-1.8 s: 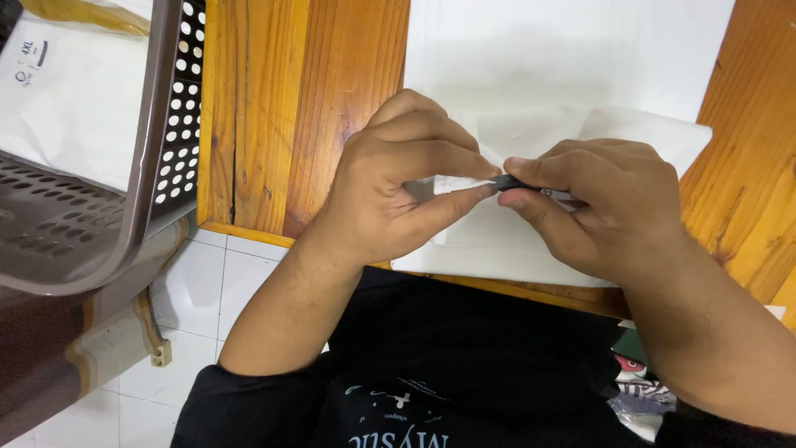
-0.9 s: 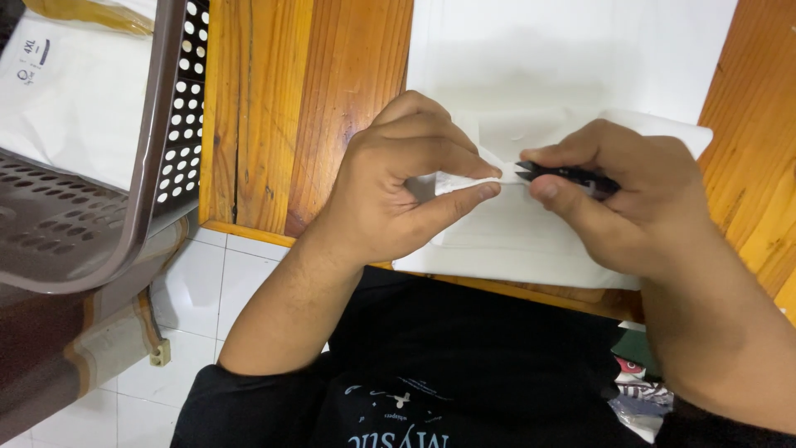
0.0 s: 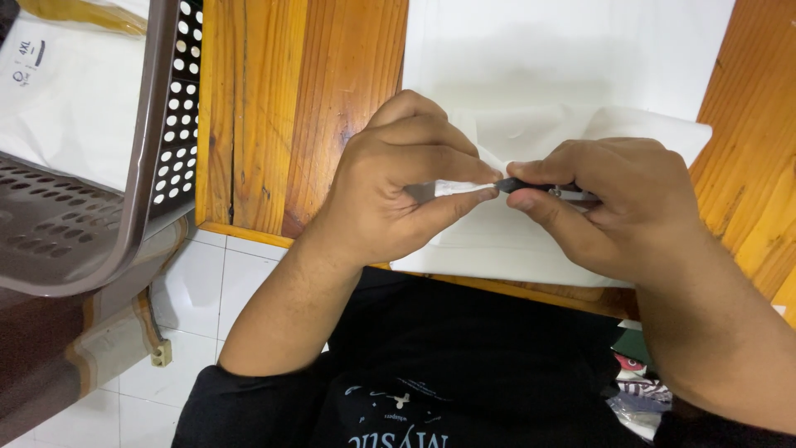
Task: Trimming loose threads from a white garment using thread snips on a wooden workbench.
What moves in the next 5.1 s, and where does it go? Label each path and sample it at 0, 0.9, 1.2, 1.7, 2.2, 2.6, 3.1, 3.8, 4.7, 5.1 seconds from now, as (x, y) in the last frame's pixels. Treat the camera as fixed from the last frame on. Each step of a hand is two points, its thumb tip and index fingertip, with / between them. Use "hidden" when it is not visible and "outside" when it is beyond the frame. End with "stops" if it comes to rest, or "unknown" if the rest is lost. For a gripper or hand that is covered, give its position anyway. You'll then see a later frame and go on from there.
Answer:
right hand: (513, 194)/(520, 174) (507, 193)/(519, 174) (505, 193)/(520, 177) (507, 195)/(520, 176) (502, 198)/(515, 176) (503, 197)/(514, 177) (508, 201)/(522, 176) (501, 207)/(514, 178) stops

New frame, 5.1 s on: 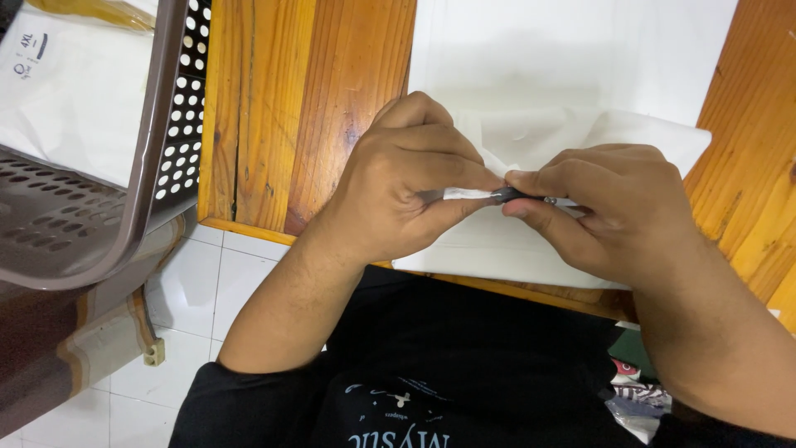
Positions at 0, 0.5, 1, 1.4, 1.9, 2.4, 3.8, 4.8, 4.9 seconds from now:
right hand: (506, 207)/(518, 182) (502, 210)/(517, 180) (503, 211)/(517, 183) (510, 214)/(539, 181) (510, 216)/(535, 185) (509, 213)/(529, 187) (503, 215)/(523, 186) stops

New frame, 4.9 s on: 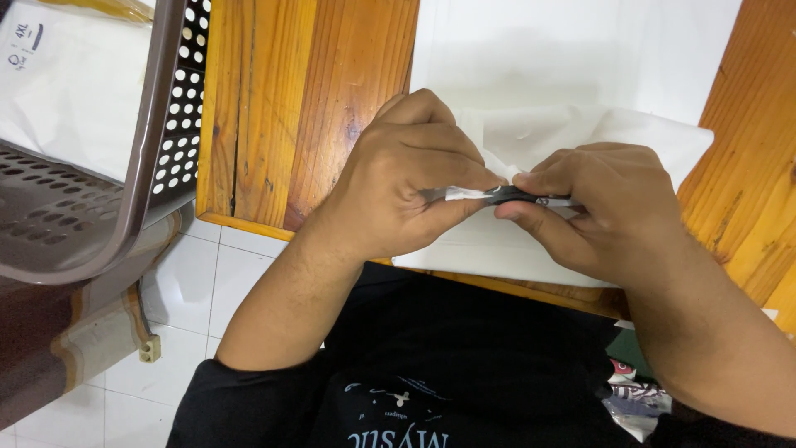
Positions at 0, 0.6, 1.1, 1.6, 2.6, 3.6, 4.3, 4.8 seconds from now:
black thread snips: (526, 197) (526, 197) (544, 194) (607, 172) (625, 172) (639, 148) (653, 136) (649, 129)
white garment: (552, 119) (551, 121) (554, 120) (567, 108) (620, 117) (584, 136) (566, 137) (562, 133)
left hand: (500, 196)/(502, 187) (502, 197)/(501, 189) (503, 198)/(506, 190) (501, 166)/(499, 157) (606, 195)/(587, 185) (471, 217)/(447, 123) (428, 207)/(431, 117) (422, 201)/(426, 116)
right hand: (500, 214)/(527, 182) (496, 212)/(529, 188) (512, 202)/(527, 179) (540, 214)/(564, 164) (594, 181)/(581, 185) (590, 154)/(589, 144) (605, 119)/(611, 122) (603, 114)/(610, 116)

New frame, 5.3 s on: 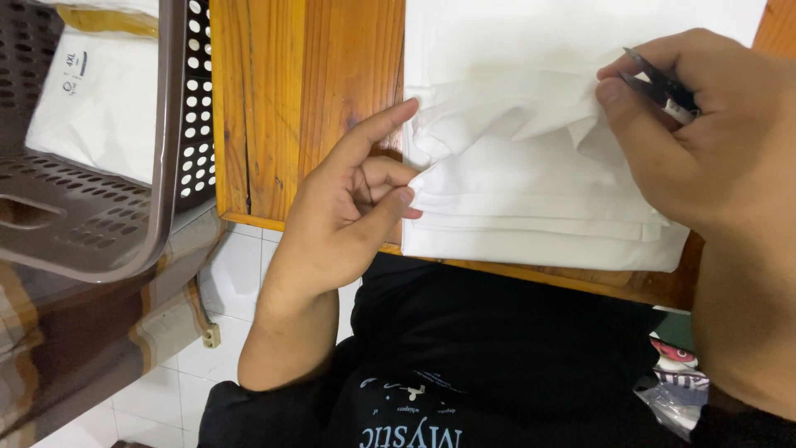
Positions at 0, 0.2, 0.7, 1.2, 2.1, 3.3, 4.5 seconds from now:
black thread snips: (659, 87) (673, 81) (726, 182) (763, 206) outside (739, 210) (695, 234)
white garment: (547, 106) (553, 107) (618, 99) (621, 104) (647, 105) (652, 119) (607, 121)
left hand: (414, 193)/(410, 105) (418, 193)/(411, 108) (589, 228)/(635, 211) (606, 208)/(657, 175) (703, 205)/(736, 177) (598, 160)/(642, 172) (524, 167)/(559, 188)
right hand: (611, 76)/(616, 78) (624, 73)/(624, 74) (626, 219)/(722, 137) (726, 200)/(738, 186) (745, 182)/(751, 157) (698, 206)/(726, 167) (666, 218)/(654, 192)

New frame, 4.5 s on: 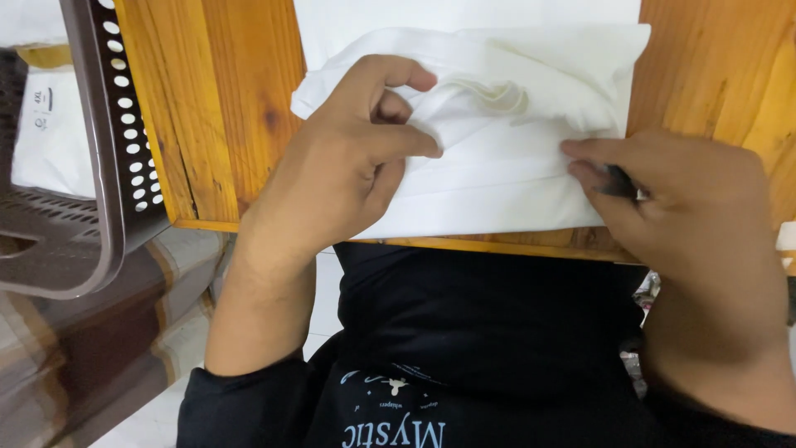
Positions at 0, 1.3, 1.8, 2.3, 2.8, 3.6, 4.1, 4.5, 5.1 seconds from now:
black thread snips: (616, 182) (465, 186) (457, 171) (482, 146) (555, 118) (480, 147) (484, 198) (503, 175) (522, 94)
white garment: (473, 75) (394, 101) (378, 100) (399, 84) (422, 93) (425, 62) outside outside outside
left hand: (401, 134)/(438, 151) (383, 208)/(367, 158) (328, 197)/(261, 123) (344, 191)/(311, 124) (366, 179)/(371, 164) (402, 212)/(408, 226) (403, 171)/(432, 143) (414, 162)/(424, 139) (390, 124)/(392, 145)
right hand: (585, 169)/(571, 144) (440, 173)/(435, 159) (426, 171)/(425, 149) (451, 174)/(425, 100) (483, 129)/(469, 92) (468, 149)/(448, 119) (479, 174)/(441, 173) (447, 206)/(442, 127) (505, 122)/(498, 45)

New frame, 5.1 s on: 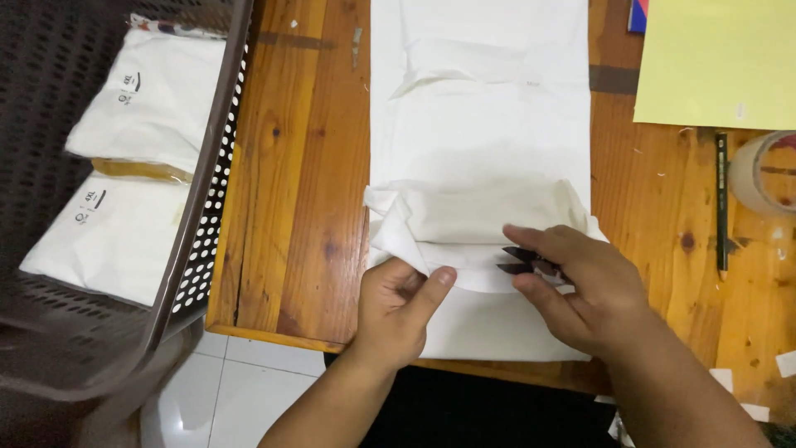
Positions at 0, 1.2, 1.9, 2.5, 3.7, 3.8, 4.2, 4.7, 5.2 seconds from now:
black thread snips: (530, 263) (499, 271) (487, 272) (482, 273) stops
white garment: (480, 180) (478, 190) (477, 188) (476, 190) (474, 196) stops
left hand: (448, 272)/(444, 286) (461, 280)/(461, 281) (456, 277)/(458, 260) (454, 277)/(459, 258) (452, 278)/(457, 257) (452, 278)/(456, 258) (451, 279)/(455, 263) (453, 277)/(453, 272) (452, 280)/(456, 266)
right hand: (520, 279)/(512, 230) (490, 284)/(498, 263) (484, 283)/(498, 267) (480, 284)/(496, 268) stops

